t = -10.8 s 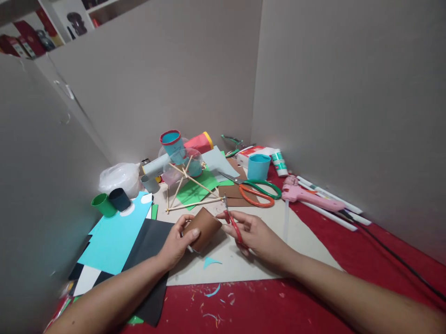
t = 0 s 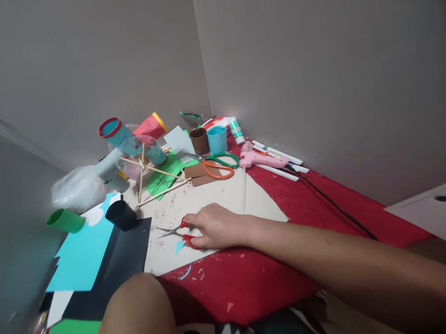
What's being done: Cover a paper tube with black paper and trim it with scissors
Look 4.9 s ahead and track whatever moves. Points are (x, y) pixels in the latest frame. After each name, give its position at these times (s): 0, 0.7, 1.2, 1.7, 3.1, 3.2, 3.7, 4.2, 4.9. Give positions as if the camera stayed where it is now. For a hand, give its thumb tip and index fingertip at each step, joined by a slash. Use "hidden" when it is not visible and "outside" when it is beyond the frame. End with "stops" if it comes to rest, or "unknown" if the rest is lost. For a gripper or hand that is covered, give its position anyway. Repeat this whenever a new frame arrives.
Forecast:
small red scissors: (180, 233) (183, 215) (186, 209) (184, 222) (187, 242) (185, 242) (189, 268) (179, 263) (176, 269)
right hand: (190, 241)/(187, 229) (181, 225)/(185, 215) (182, 215)/(191, 217) (189, 226)/(190, 219) (187, 249)/(196, 247) (187, 251)/(196, 248) (187, 271)/(200, 271) (175, 279)/(191, 274) (180, 263)/(191, 283)

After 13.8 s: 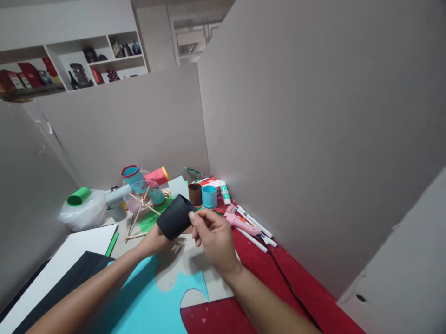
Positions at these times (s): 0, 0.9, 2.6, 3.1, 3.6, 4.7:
black paper tube: (176, 217) (157, 252) (161, 253) (158, 253) (155, 253) hidden
light blue paper sheet with cutouts: (150, 302) (142, 317) (142, 317) (142, 317) (142, 317) (154, 329)
black paper sheet: (63, 289) (63, 289) (63, 289) (61, 319) (43, 314) (173, 234)
left hand: (176, 224)/(175, 226) (147, 246)/(153, 230) (99, 267)/(98, 249) (82, 285)/(74, 276) (60, 273)/(59, 276) (132, 295)/(132, 265)
right hand: (190, 213)/(191, 228) (165, 255)/(166, 262) (163, 270)/(171, 265) unknown

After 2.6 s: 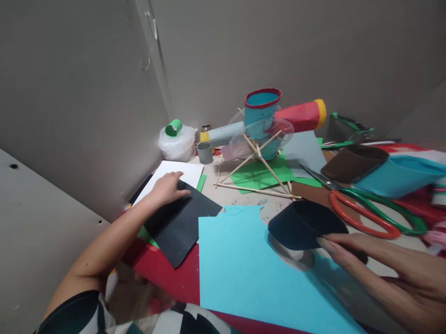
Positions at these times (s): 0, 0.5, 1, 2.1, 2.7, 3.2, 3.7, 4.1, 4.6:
black paper tube: (307, 225) (309, 226) (313, 226) hidden hidden hidden hidden (393, 166) (366, 191)
light blue paper sheet with cutouts: (261, 274) (261, 274) (261, 274) (258, 278) (214, 251) (142, 191) (151, 193) (165, 194) (165, 194)
black paper sheet: (181, 223) (180, 226) (172, 219) (370, 216) (343, 230) (324, 240) (295, 250) (301, 268) (295, 283)
left hand: (191, 194)/(188, 178) (176, 200)/(169, 191) (164, 186)/(162, 187) (226, 233)/(222, 205) (193, 221)/(188, 221) (128, 187)/(118, 175) (167, 195)/(161, 184) (187, 189)/(185, 178) (259, 208)/(256, 194)

